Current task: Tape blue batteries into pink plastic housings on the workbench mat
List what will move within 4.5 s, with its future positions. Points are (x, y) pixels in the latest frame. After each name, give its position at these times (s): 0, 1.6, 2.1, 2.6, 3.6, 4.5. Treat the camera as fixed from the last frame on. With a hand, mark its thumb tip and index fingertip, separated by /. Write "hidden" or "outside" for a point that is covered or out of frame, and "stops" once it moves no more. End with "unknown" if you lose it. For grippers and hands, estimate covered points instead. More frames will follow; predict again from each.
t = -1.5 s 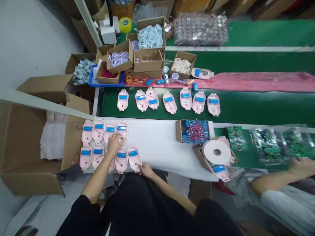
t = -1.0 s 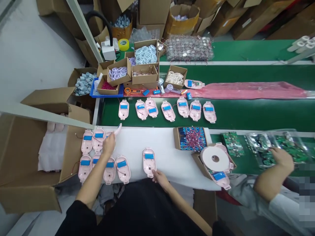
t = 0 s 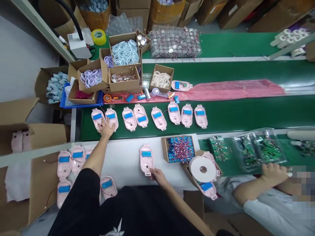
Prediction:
pink housing with blue battery: (146, 160) (111, 116) stops
pink housing with blue battery: (108, 187) (112, 189) (91, 127) (101, 118) stops
empty pink plastic housing: (17, 142) (17, 142) (17, 142) (17, 142) (22, 148) outside
empty pink plastic housing: (27, 140) (27, 140) (27, 140) (27, 140) (29, 146) outside
right hand: (150, 167)/(150, 174) (103, 218)/(110, 216) (85, 142)/(86, 142) (72, 172)/(79, 169) (29, 151)/(31, 149) outside

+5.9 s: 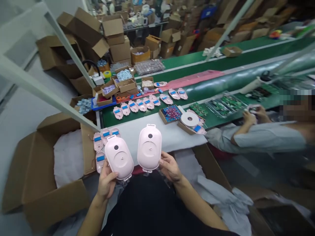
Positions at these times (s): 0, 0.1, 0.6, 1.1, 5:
empty pink plastic housing: (119, 157) (125, 152) (146, 133) (151, 126) (152, 124)
empty pink plastic housing: (149, 148) (153, 147) (157, 128) (161, 121) (161, 123)
left hand: (119, 169)/(114, 155) (124, 163)/(120, 153) (142, 133)/(144, 134) (147, 125)/(150, 126) unknown
right hand: (160, 160)/(153, 152) (158, 157)/(154, 152) (165, 131)/(162, 131) (162, 119)/(160, 121) (147, 135)/(150, 142)

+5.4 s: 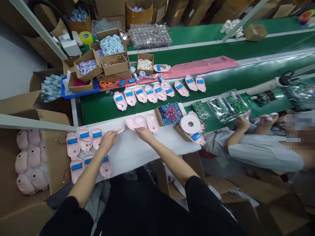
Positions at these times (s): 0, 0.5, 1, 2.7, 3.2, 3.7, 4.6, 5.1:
pink housing with blue battery: (85, 140) (85, 140) (76, 146) (104, 112) stops
empty pink plastic housing: (132, 123) (131, 128) stops
empty pink plastic housing: (44, 154) (44, 154) (44, 154) (44, 154) (44, 154) (44, 154) (41, 157) (89, 146)
empty pink plastic housing: hidden hidden hidden hidden hidden (29, 172) (22, 172) (104, 135)
left hand: (118, 135)/(120, 134) (125, 144)/(124, 142) (91, 150)/(90, 147) unknown
right hand: (136, 133)/(135, 133) (135, 140)/(133, 139) (110, 147)/(110, 150) unknown

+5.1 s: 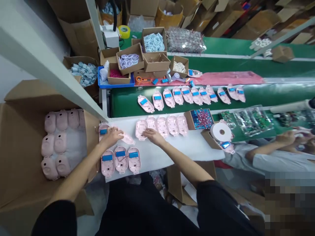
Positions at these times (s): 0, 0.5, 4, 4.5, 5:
empty pink plastic housing: (126, 138) (131, 132) (128, 130) stops
empty pink plastic housing: (50, 168) (50, 168) (47, 174) (82, 170) (128, 166)
empty pink plastic housing: (62, 165) (62, 165) (62, 165) (69, 163) (79, 160)
left hand: (117, 139)/(121, 142) (129, 133)/(133, 133) (55, 162)/(51, 162) unknown
right hand: (147, 136)/(142, 137) (148, 138)/(141, 136) (107, 160)/(106, 159) unknown

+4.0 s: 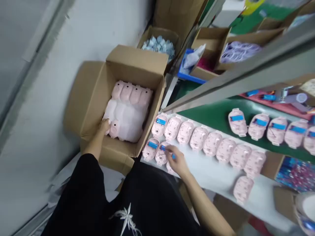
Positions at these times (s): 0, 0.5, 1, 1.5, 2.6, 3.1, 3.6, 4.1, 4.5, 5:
empty pink plastic housing: (106, 126) (137, 141) (191, 168) (244, 181) (231, 175) stops
empty pink plastic housing: (114, 128) (125, 130) (142, 134) (220, 173) (216, 169) stops
empty pink plastic housing: (136, 95) (136, 95) (136, 95) (136, 95) (136, 95) (137, 91) (126, 93) (200, 195) (202, 166) (192, 161)
empty pink plastic housing: (145, 98) (145, 98) (145, 98) (145, 98) (145, 98) (147, 93) (174, 131) (220, 197) (215, 184) (206, 168)

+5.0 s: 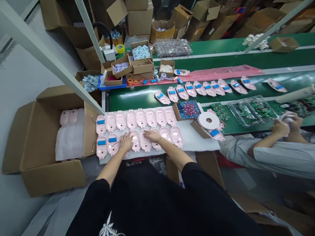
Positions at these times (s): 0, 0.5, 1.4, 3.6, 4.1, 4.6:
pink housing with blue battery: (113, 144) (114, 143) (148, 95) hidden (153, 98) (153, 98)
pink housing with blue battery: (125, 147) (124, 145) (156, 93) hidden (159, 93) (159, 93)
pink housing with blue battery: (101, 125) (101, 125) (101, 125) (92, 124) (123, 93) (125, 92)
empty pink plastic housing: (64, 117) (64, 117) (64, 117) (61, 121) (74, 132) (97, 121)
left hand: (133, 143)/(134, 137) (117, 150)/(117, 154) (149, 95)/(151, 101) (58, 123)/(54, 122) (70, 141)/(67, 134) (97, 131)/(104, 127)
right hand: (149, 138)/(143, 137) (123, 151)/(125, 157) (159, 98)/(157, 102) (99, 130)/(101, 137) (124, 102)/(124, 106) (104, 136)/(106, 139)

